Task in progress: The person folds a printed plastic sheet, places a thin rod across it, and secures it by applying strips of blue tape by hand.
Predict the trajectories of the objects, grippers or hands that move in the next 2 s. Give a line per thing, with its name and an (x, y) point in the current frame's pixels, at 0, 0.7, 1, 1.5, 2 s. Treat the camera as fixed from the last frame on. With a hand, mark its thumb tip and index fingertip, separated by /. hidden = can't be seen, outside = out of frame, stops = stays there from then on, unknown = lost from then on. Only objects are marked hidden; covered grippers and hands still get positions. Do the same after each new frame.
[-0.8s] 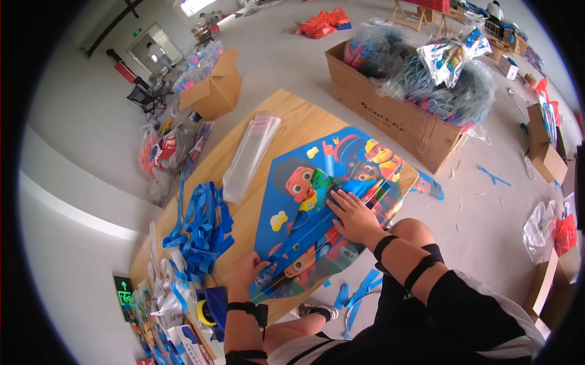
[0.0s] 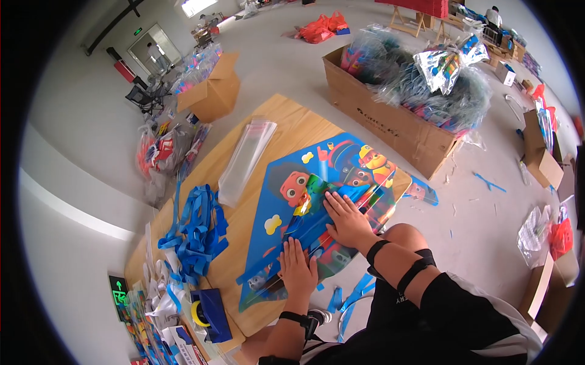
long blue strip: (294, 237) (292, 239) (289, 244) (286, 245) (308, 221)
right hand: (328, 225)/(326, 200) (327, 227)/(329, 199) (334, 221)/(327, 202) (275, 269)/(264, 252) (279, 239)/(276, 231)

